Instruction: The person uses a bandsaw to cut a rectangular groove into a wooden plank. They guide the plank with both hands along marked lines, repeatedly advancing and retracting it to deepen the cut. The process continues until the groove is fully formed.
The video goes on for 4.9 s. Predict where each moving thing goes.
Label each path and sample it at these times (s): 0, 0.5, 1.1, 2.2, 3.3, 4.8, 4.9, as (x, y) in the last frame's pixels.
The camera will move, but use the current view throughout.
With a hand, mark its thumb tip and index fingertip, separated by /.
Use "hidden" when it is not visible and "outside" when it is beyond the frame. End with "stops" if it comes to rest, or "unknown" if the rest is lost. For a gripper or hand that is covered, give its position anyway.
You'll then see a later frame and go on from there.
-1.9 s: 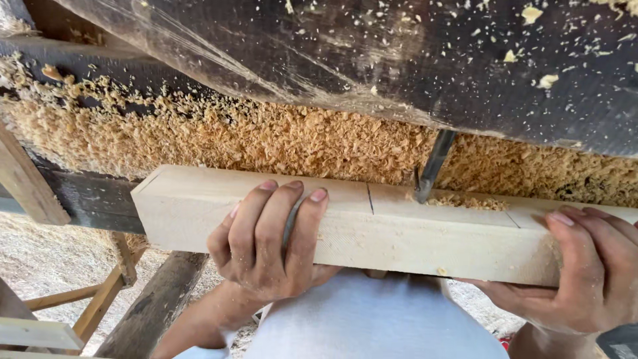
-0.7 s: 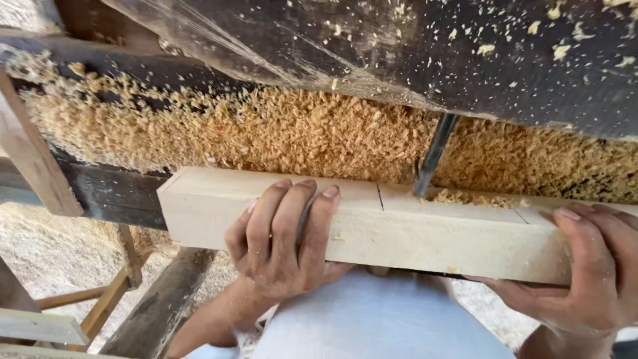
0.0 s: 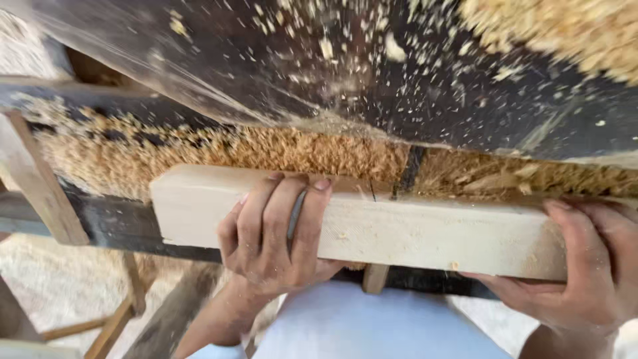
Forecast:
pale wooden plank: (434, 229) (431, 251) (444, 249) (455, 251) (457, 244) (449, 247) (451, 252)
left hand: (357, 228)/(316, 183) (366, 263)/(320, 214) (362, 256)/(334, 210) (348, 278)/(286, 212) (347, 261)/(292, 195) (337, 262)/(281, 201) (337, 259)/(280, 203)
right hand: (474, 256)/(557, 212) (479, 277)/(546, 236) (501, 291)/(517, 266) (472, 274)/(540, 232) (473, 269)/(544, 226) (462, 265)/(536, 222) (466, 262)/(529, 225)

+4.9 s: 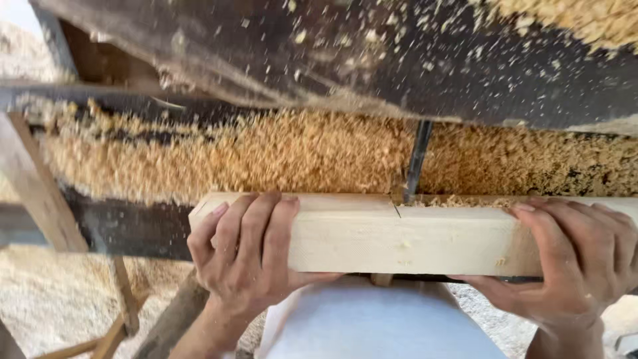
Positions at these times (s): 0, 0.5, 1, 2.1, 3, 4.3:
pale wooden plank: (454, 237) (450, 220) (444, 241) (437, 231) (429, 224) (440, 216)
left hand: (344, 249)/(286, 196) (342, 243)/(281, 190) (337, 254)/(277, 198) (323, 235)/(268, 185) (321, 244)/(264, 188) (328, 235)/(275, 179)
right hand: (466, 250)/(524, 209) (461, 248)/(519, 210) (458, 246)/(523, 215) (447, 253)/(494, 211) (447, 253)/(509, 202) (460, 253)/(497, 216)

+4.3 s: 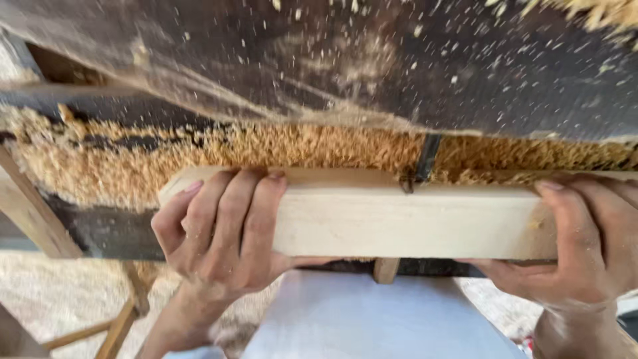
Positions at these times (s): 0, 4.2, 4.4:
pale wooden plank: (454, 216) (378, 195) (400, 204)
left hand: (333, 240)/(274, 182) (305, 186)/(276, 138) (311, 225)/(274, 176)

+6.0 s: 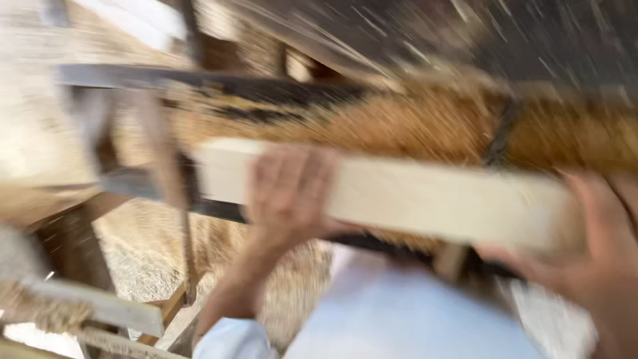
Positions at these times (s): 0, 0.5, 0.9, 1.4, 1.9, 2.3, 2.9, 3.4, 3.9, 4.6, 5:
pale wooden plank: (429, 199) (467, 193) (478, 195) (479, 219) (479, 203) (472, 197) (455, 187) (495, 194) (430, 197) (516, 223) (514, 221)
left hand: (374, 213)/(327, 148) (420, 218)/(372, 138) (425, 211)/(375, 141) (410, 225)/(372, 163) (414, 210)/(374, 153) (411, 211)/(369, 145) (386, 199)/(337, 133) (423, 200)/(388, 140) (368, 203)/(325, 149) (453, 212)/(412, 154) (449, 213)/(411, 151)

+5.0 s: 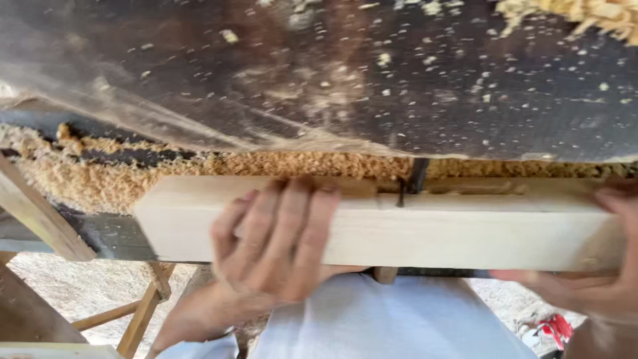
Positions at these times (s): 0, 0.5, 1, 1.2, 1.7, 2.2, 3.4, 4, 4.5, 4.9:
pale wooden plank: (449, 229) (365, 235) (354, 238) (354, 236) (348, 235) (350, 230) (357, 234) (362, 232) (360, 220) (357, 214)
left hand: (374, 251)/(325, 185) (291, 289)/(233, 196) (239, 215)/(225, 211) (236, 218)/(203, 214) (221, 221)/(193, 224) (220, 219)/(192, 221) (237, 229)/(204, 228) (237, 225)/(208, 226) (232, 210)/(199, 213) (239, 206)/(200, 209)
right hand: (499, 273)/(519, 233) (411, 270)/(496, 208) (494, 241)/(575, 220) (511, 240)/(587, 226) (517, 261)/(584, 221) (526, 270)/(569, 229) (528, 243)/(594, 212) (555, 276)/(593, 220) (550, 253)/(600, 208) (532, 242)/(588, 207)

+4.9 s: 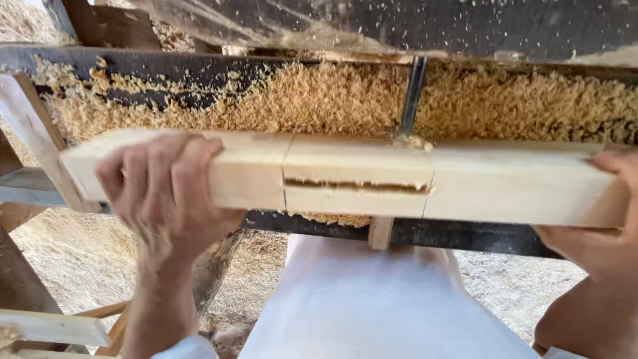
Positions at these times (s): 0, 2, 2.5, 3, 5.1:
pale wooden plank: (359, 177) (382, 194) (382, 178) (392, 201) (403, 194)
left hand: (248, 154)/(212, 150) (272, 187)/(239, 167) (258, 158)/(239, 139) (268, 185)/(245, 171) (253, 181)/(226, 166)

